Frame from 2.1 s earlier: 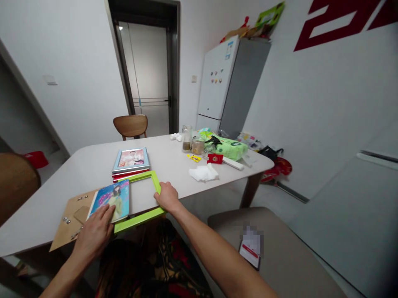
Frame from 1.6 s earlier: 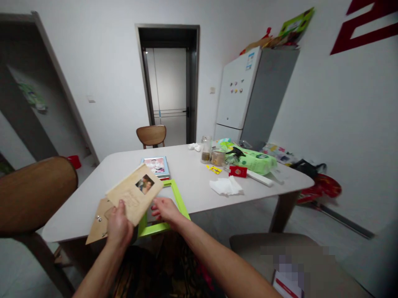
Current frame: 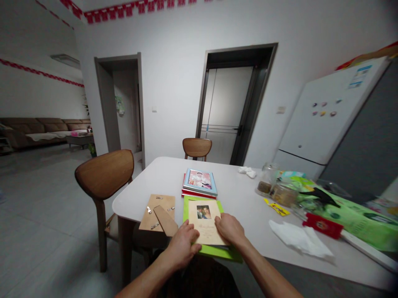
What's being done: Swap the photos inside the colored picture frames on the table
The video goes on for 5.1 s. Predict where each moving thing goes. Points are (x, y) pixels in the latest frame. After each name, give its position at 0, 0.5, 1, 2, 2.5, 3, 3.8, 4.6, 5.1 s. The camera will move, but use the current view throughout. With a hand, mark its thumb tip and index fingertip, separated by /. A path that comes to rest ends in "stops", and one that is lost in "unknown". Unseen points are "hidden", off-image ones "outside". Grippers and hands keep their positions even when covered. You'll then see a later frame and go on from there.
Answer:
lime green picture frame: (209, 228) (209, 228) (209, 228) (209, 228) (203, 221) (204, 225) (205, 222) (203, 230) (202, 229)
photo of woman in yellow gown: (206, 222) (205, 224) (249, 216) stops
brown backing board of green frame: (159, 214) (159, 214) (161, 210) (206, 222) (204, 221) (204, 223) (205, 219) (200, 230) (201, 227)
left hand: (201, 245)/(203, 241) (196, 247)/(198, 234) (152, 221)/(158, 213) (206, 252)/(206, 243) (200, 255)/(200, 235) (199, 256)/(200, 238) (198, 258)/(199, 239) (198, 267)/(199, 241) (204, 264)/(205, 241)
right hand: (218, 216)/(219, 221) (216, 221)/(219, 221) (168, 219)/(170, 210) (219, 242)/(217, 232) (208, 254)/(201, 242) (217, 230)/(212, 219) (195, 221)/(192, 222) (200, 206)/(201, 208) (201, 201)/(203, 206)

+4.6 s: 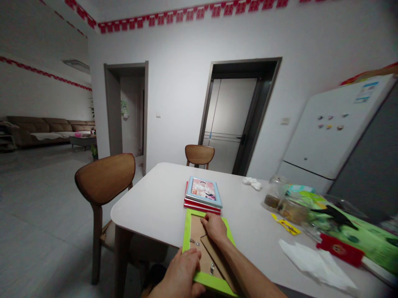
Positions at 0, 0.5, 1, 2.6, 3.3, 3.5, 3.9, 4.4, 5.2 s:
lime green picture frame: (207, 247) (205, 245) (206, 220) (258, 236) stops
brown backing board of green frame: (205, 248) (206, 244) (212, 215) hidden hidden hidden hidden hidden hidden
light blue picture frame: (203, 190) (203, 190) (203, 190) (206, 187) (208, 211) (206, 223) (203, 238) (200, 240) (200, 237)
brown backing board of blue frame: hidden hidden hidden hidden (213, 208) (212, 223) (202, 236) (200, 238) (200, 234)
left hand: (202, 293)/(203, 261) (209, 289)/(209, 260) (217, 237)/(221, 217) (196, 207)/(196, 193) (204, 204)/(202, 195) (199, 220)/(200, 209) (179, 239)/(179, 220) (178, 242)/(177, 221) (178, 240)/(177, 222)
right hand: (203, 218)/(204, 221) (205, 213)/(206, 219) (232, 229)/(226, 231) unknown

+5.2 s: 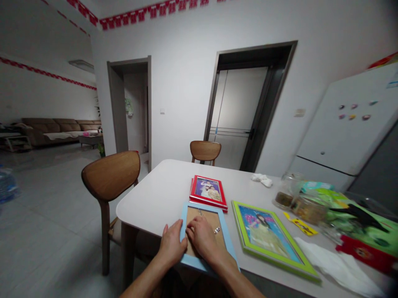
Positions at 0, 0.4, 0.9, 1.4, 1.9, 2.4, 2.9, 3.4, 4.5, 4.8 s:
light blue picture frame: (206, 236) (205, 237) (206, 237) (206, 237) (207, 238) (214, 243) (210, 239) (211, 238) (210, 241) (209, 241)
pink wedding photo: hidden hidden hidden hidden hidden (212, 237) (212, 237) (206, 219) (182, 228) (178, 222)
brown backing board of blue frame: (206, 233) (203, 237) (205, 236) (206, 234) (207, 234) (184, 220) (163, 220) (156, 220) stops
left hand: (184, 238)/(183, 220) (184, 239)/(183, 221) (184, 238)/(185, 221) (185, 239)/(185, 222) (189, 237)/(186, 223) (171, 208)/(171, 215) (152, 211)/(151, 209) (216, 242)/(218, 220) (172, 257)/(185, 232) (173, 240)/(184, 226)
right hand: (189, 228)/(188, 229) (198, 216)/(197, 219) (203, 220)/(200, 211) (205, 249)/(201, 240) (212, 239)/(207, 227) (218, 225)/(218, 217) (230, 232)/(230, 219) (224, 221)/(231, 207) (228, 236)/(227, 236) (224, 234)/(222, 228)

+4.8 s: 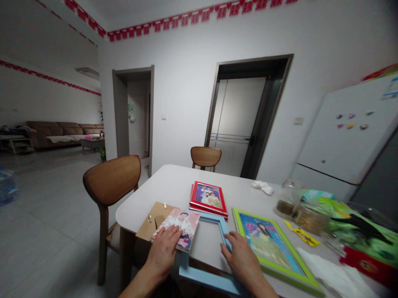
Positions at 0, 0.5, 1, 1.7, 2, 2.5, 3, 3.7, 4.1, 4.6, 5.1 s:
pink wedding photo: (178, 228) (201, 228) (211, 243) (210, 245) (210, 245) (211, 243) (211, 243) hidden hidden hidden hidden
brown backing board of blue frame: (154, 222) (154, 222) (154, 222) (154, 222) (154, 222) (163, 222) (173, 218) (211, 239) stops
left hand: (173, 247)/(184, 232) (193, 232)/(193, 224) (202, 282)/(195, 244) (209, 290)/(202, 260) (207, 289)/(202, 257) (153, 237)/(158, 222) (167, 244)/(170, 223) (211, 277)/(206, 253) (206, 293)/(200, 263) (203, 288)/(198, 261) (204, 288)/(197, 264)
right hand: (224, 242)/(222, 236) (213, 227)/(207, 222) (224, 232)/(215, 222) (219, 232)/(221, 230) (219, 236)/(220, 226) (168, 244)/(171, 232) (185, 241)/(179, 224) (223, 266)/(216, 252) (212, 273)/(205, 260) (219, 292)/(202, 267) (214, 280)/(206, 260)

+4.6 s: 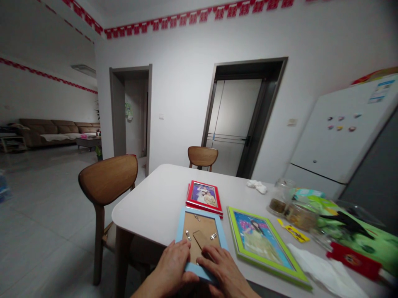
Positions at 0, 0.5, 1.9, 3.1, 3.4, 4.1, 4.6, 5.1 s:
light blue picture frame: (201, 239) (202, 240) (200, 239) (199, 241) (200, 241) (246, 219) (264, 236) (266, 240)
pink wedding photo: hidden hidden hidden hidden hidden (246, 218) (263, 233) (266, 238)
left hand: (198, 285)/(193, 259) (198, 285)/(192, 262) (198, 287)/(191, 263) (196, 287)/(191, 261) (203, 273)/(207, 266) (234, 229)/(222, 209) (246, 254)/(245, 238) (213, 229)/(207, 217)
right hand: (213, 288)/(197, 264) (208, 276)/(201, 258) (188, 242)/(185, 241) (198, 215)/(201, 217) (203, 211)/(204, 218) (263, 230)/(260, 226) (288, 242)/(287, 237) (224, 214)/(222, 205)

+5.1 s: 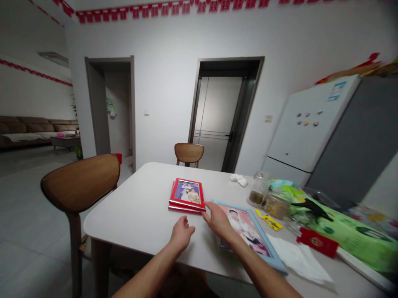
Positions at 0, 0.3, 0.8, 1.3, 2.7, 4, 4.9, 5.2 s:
red picture frame with purple photo: (187, 193) (188, 192) (182, 210) (188, 237) (181, 253) (182, 250) (181, 249) (183, 258)
brown backing board of red frame: hidden hidden hidden (188, 235) (180, 249) (181, 248) (182, 242) (174, 238)
left hand: (194, 229)/(189, 216) (179, 220)/(174, 215) (176, 219)/(172, 212) (186, 272)/(194, 252) outside/(168, 260) (172, 297)/(173, 260) (170, 279)/(170, 251) (159, 245)/(161, 233)
right hand: (206, 212)/(204, 202) (187, 210)/(184, 201) (176, 231)/(173, 217) (208, 226)/(207, 214) (193, 244)/(188, 242) (176, 226)/(178, 222) (191, 249)/(186, 233) (182, 243)/(181, 230)

